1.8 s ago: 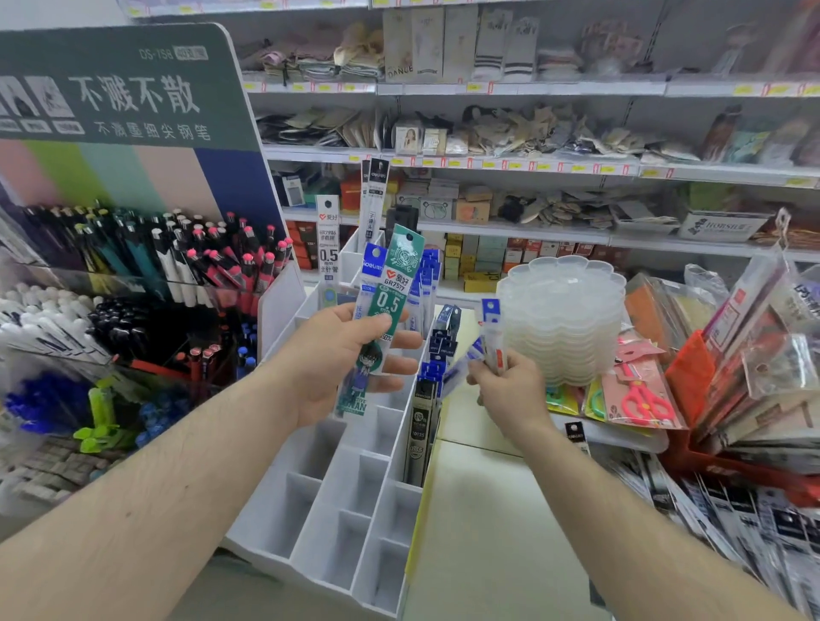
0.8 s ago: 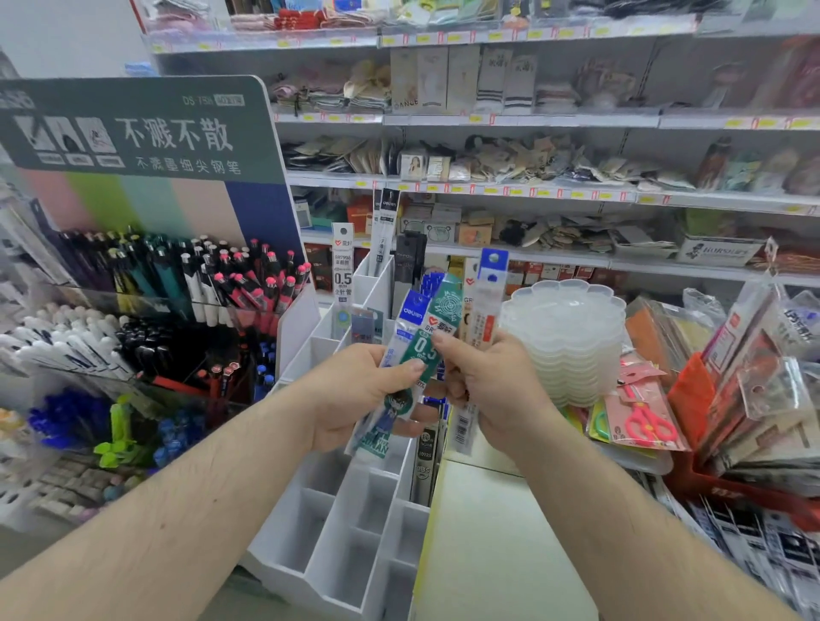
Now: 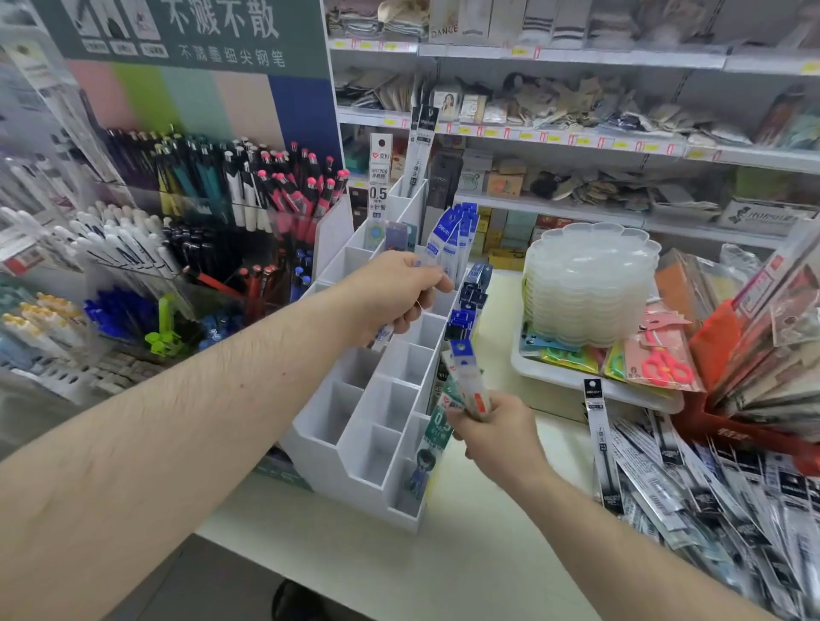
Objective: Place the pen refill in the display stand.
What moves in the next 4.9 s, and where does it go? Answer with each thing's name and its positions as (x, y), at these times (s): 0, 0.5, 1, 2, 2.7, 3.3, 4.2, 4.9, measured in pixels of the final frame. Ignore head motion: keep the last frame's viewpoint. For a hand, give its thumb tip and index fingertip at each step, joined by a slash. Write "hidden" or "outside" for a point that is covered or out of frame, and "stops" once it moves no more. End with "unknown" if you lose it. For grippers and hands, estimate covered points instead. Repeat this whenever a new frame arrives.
blue-topped refill packs: (413, 282) (410, 290) (428, 294) (416, 261) (437, 257) (449, 266) (371, 205) (330, 243)
cream 0.5 refill packs: (469, 382) (483, 401) (472, 345) (461, 300) (467, 291) (496, 296) (520, 259) (481, 303)
left hand: (434, 273)/(445, 291) (424, 285)/(436, 288) (460, 324)/(456, 309) (445, 296)/(441, 286) (464, 301)/(467, 280) (483, 299)/(467, 306) (418, 217)/(419, 228) (345, 229)/(362, 229)
right hand: (451, 408)/(462, 428) (449, 394)/(454, 402) (479, 311)/(438, 305) (478, 281)/(442, 276) (468, 260)/(441, 257) (503, 267)/(481, 265) (521, 241)/(513, 232) (490, 282)/(477, 275)

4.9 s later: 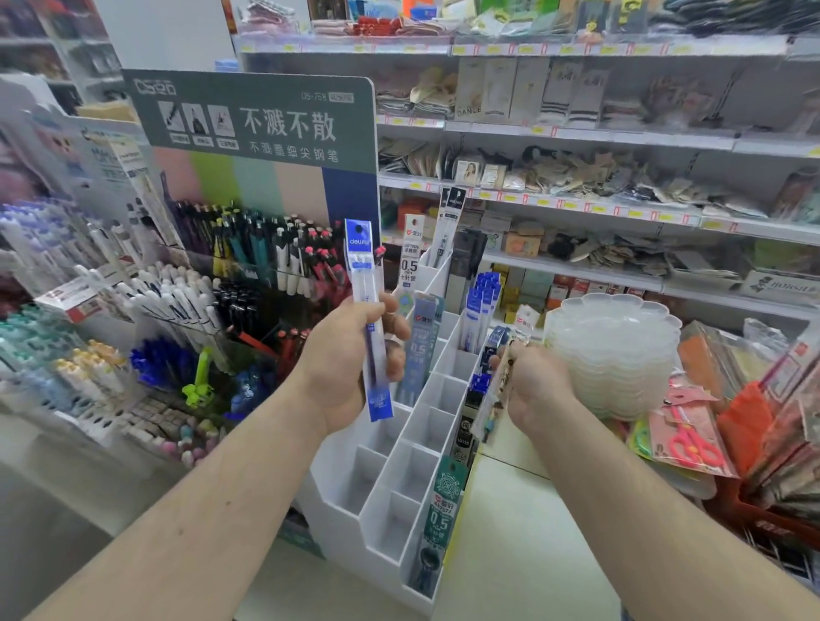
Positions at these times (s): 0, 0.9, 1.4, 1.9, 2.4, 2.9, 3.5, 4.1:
blue-topped refill packs: (369, 320) (373, 328) (384, 336) (398, 363) (525, 299) (479, 312) (471, 320) (471, 320)
cream 0.5 refill packs: (504, 374) (450, 393) stops
left hand: (381, 304)/(397, 306) (387, 323)/(412, 314) (407, 324)/(434, 312) (417, 365)/(445, 344) (454, 367)/(453, 348) (441, 410)/(453, 390) (505, 435)/(514, 406) (613, 579)/(638, 534)
right hand: (512, 353)/(500, 345) (443, 378)/(443, 376) (430, 307)/(427, 298) (396, 324)/(398, 326) (530, 291)/(530, 288) (474, 318)/(474, 325) (508, 387)/(506, 385) (683, 610)/(730, 591)

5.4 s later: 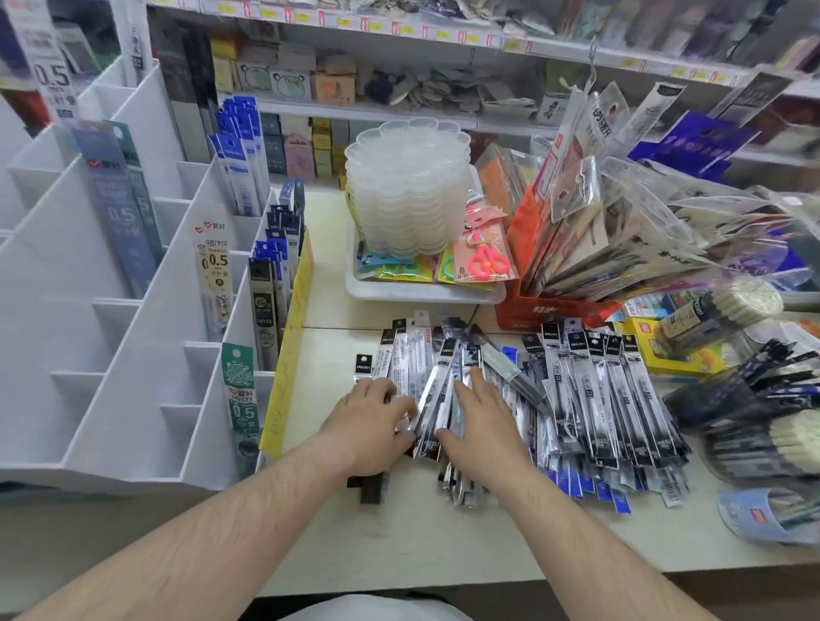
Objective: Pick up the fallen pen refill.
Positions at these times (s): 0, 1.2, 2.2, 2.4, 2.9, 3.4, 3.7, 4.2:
bundle of assorted refill packs: (391, 378) (368, 376) (375, 368) (363, 369) (335, 406) (332, 422) stops
pile of refill packs: (538, 410) (511, 408) (531, 414) stops
left hand: (412, 428)/(414, 407) (346, 424)/(343, 379) (358, 406)/(353, 378) (350, 403)/(348, 377) (357, 409)/(321, 375) (418, 523)/(405, 442) outside/(480, 588) outside/(466, 613)
right hand: (436, 425)/(457, 372) (458, 321)/(466, 335) (484, 435)/(486, 438) (456, 417)/(457, 420) (426, 413)/(426, 410) (451, 514)/(457, 513) (499, 620)/outside outside

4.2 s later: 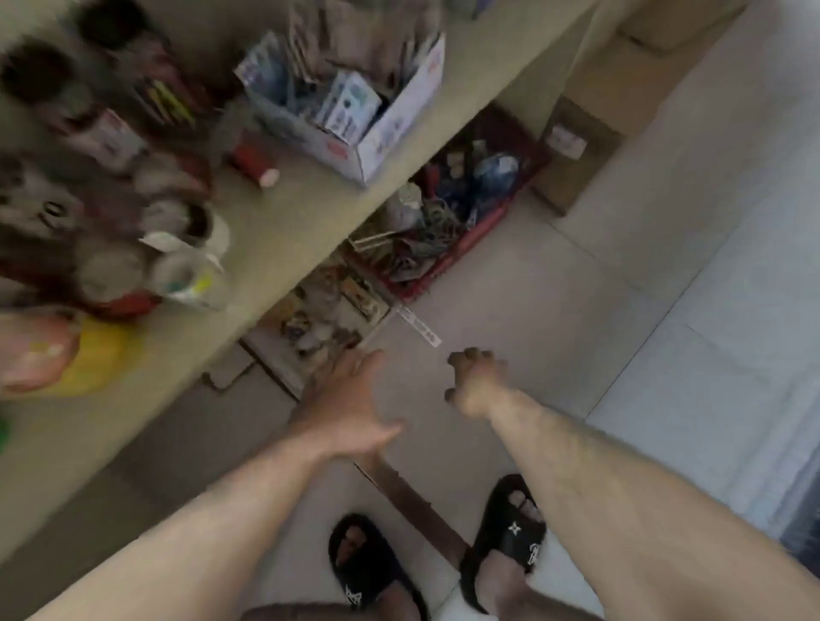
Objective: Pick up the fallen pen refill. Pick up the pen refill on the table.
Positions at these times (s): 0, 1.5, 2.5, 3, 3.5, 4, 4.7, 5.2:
black-and-white refill pack: (418, 325) (461, 369) outside outside hidden hidden hidden hidden
left hand: (411, 419)/(384, 342) (474, 355)/(461, 352) unknown
right hand: (447, 390)/(453, 360) (478, 393)/(480, 388) unknown

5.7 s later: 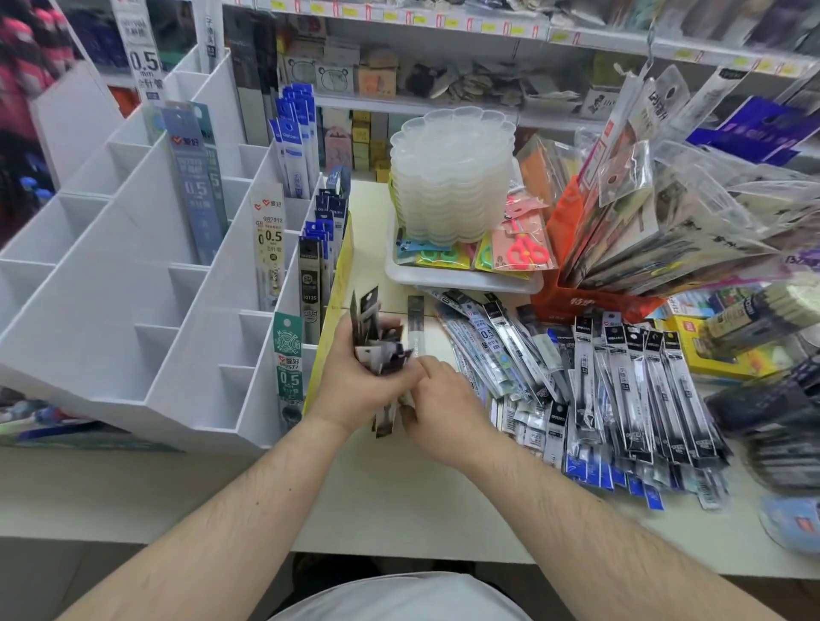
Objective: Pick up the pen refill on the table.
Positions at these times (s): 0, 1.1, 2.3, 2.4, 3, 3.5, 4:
bundle of assorted refill packs: (381, 359) (431, 322) (518, 289) (517, 287) (518, 250) (516, 221) (499, 224)
left hand: (423, 371)/(389, 318) (450, 260)/(443, 277) (415, 344)/(404, 332) (407, 352)/(395, 329) (402, 345)/(408, 330) (421, 357)/(436, 341) (421, 352)/(422, 321)
right hand: (408, 404)/(397, 367) (401, 361)/(420, 322) (517, 256)/(503, 250) (522, 260)/(504, 246) (526, 236)/(496, 202) (512, 227)/(475, 182) (495, 234)/(456, 186)

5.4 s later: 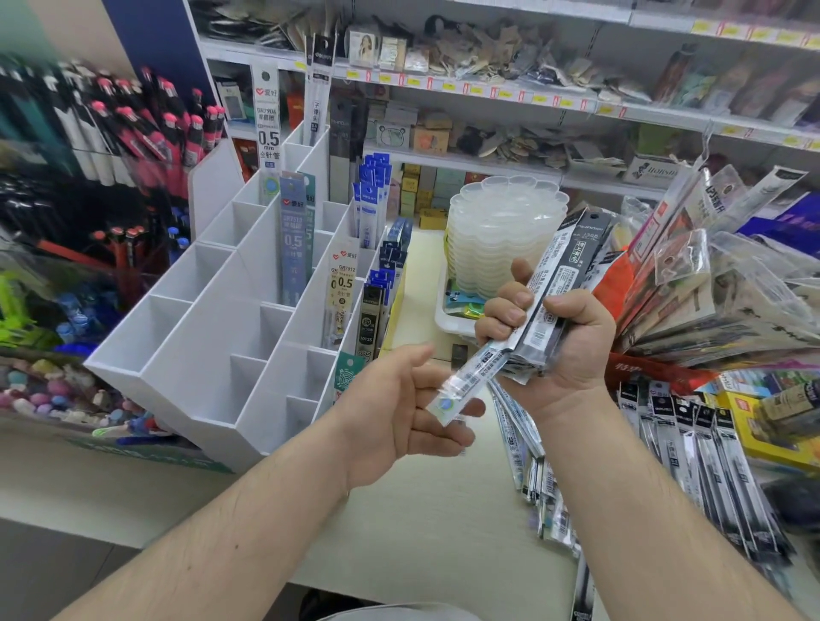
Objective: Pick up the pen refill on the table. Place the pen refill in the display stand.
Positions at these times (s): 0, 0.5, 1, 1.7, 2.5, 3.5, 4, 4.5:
bundle of assorted refill packs: (553, 301) (515, 293) (405, 333) (343, 251) (295, 221) (234, 191) (230, 185) (265, 198)
black-topped Deli refill pack: hidden hidden hidden (383, 230) (320, 187) (348, 23) (297, 78) (268, 22)
left hand: (437, 348)/(476, 391) (423, 314)/(465, 338) (436, 324)/(453, 332) (372, 270)/(407, 247) (339, 213)/(342, 202) (284, 177)/(279, 173) (273, 151)/(269, 153) (309, 185)/(315, 181)
right hand: (546, 303)/(511, 260) (462, 331)/(464, 286) (390, 409)/(425, 298) (361, 256)/(369, 223) (325, 223)/(324, 215) (341, 31)/(344, 40) (295, 121)/(315, 123) (322, 163)/(319, 160)

